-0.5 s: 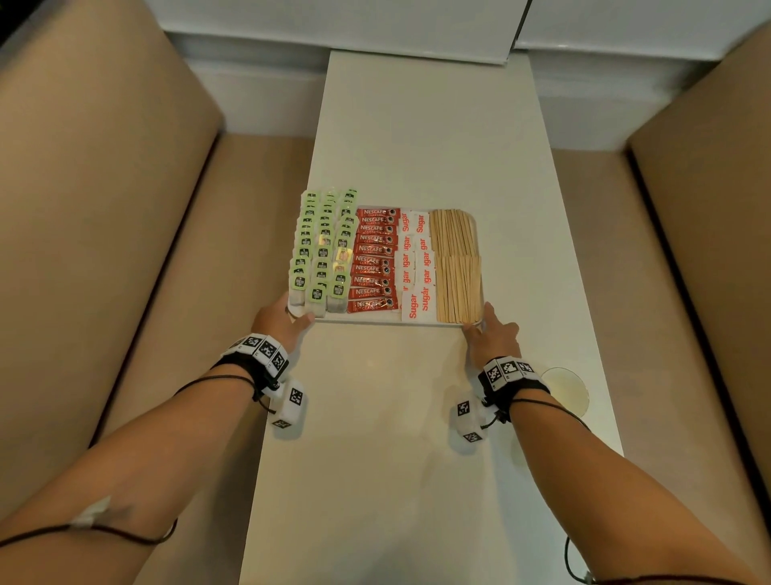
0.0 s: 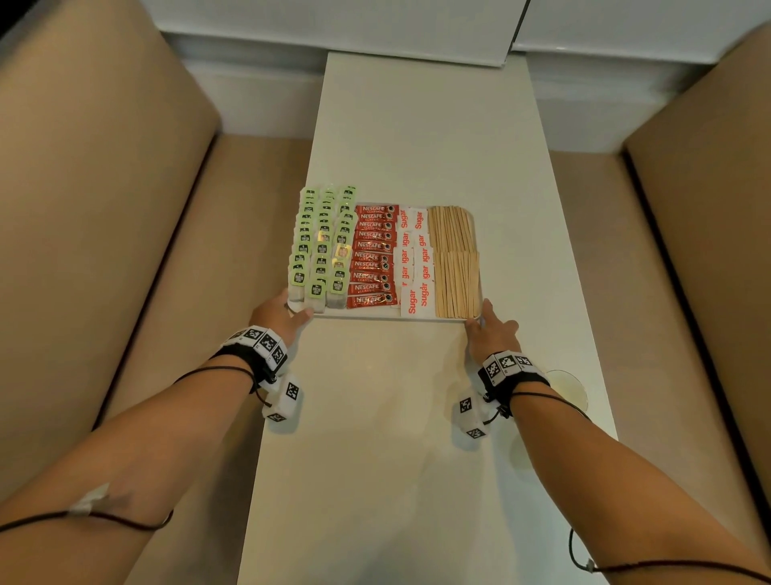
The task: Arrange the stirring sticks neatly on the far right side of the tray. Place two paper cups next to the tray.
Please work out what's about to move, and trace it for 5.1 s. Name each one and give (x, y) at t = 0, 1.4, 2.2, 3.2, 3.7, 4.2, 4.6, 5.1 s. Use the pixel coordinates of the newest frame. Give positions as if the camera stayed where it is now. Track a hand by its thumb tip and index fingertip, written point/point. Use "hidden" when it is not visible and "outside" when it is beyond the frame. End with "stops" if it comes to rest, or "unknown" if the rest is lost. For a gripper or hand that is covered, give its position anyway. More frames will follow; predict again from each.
white paper cup: (563, 393) (563, 393) (563, 393) (555, 398) (553, 381) (551, 350) (557, 347) (556, 340)
white paper cup: hidden (583, 471) (579, 468) (519, 394) (498, 347) (498, 336) (500, 338) (505, 333)
left hand: (312, 309)/(303, 294) (377, 403)/(376, 383) (562, 490)/(542, 429) (534, 426)/(507, 363) (507, 375)/(490, 320) (507, 363)/(495, 311) (511, 364)/(499, 309) (526, 336)/(508, 290)
right hand: (469, 315)/(480, 309) (566, 398)/(562, 384) (595, 448)/(602, 465) (560, 433)/(553, 360) (550, 404)/(552, 337) (548, 367)/(552, 311) (550, 374)/(565, 311) (551, 361)/(555, 321)

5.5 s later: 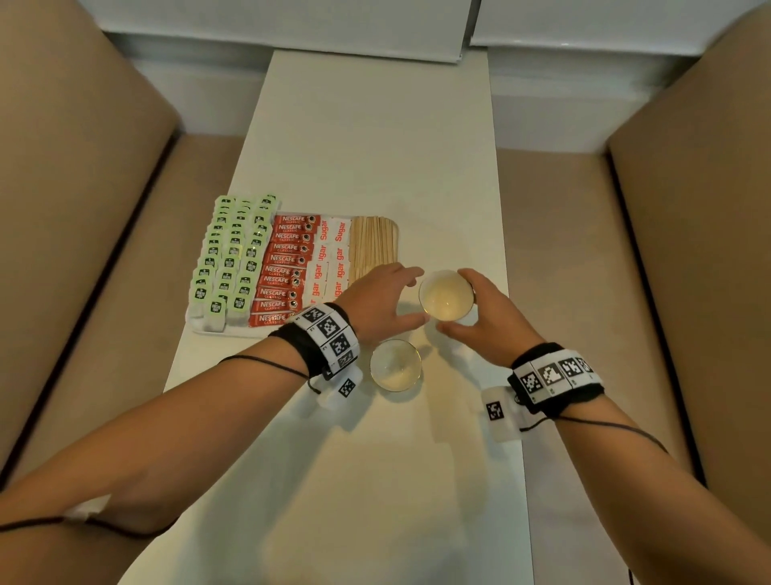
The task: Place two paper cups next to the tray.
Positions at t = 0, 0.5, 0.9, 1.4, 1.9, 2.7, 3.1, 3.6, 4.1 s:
white paper cup: (446, 297) (428, 278) (423, 268) (424, 248) (426, 222) stops
white paper cup: (396, 365) (396, 365) (396, 365) (396, 365) (396, 365) (396, 365) (396, 365) (398, 358) (422, 280)
left hand: (427, 315)/(422, 268) (414, 291)/(413, 270) (412, 279)/(412, 261) (409, 254)/(408, 235) (409, 227)/(408, 209) (393, 253)/(391, 236) (389, 377)/(384, 321) (388, 381)/(386, 334) (412, 297)/(412, 262)
right hand: (437, 324)/(453, 277) (420, 300)/(433, 264) (416, 292)/(430, 250) (426, 269)/(431, 241) (428, 239)/(432, 215) (434, 257)/(454, 214) (413, 368)/(420, 315) (407, 383)/(409, 335) (428, 303)/(431, 268)

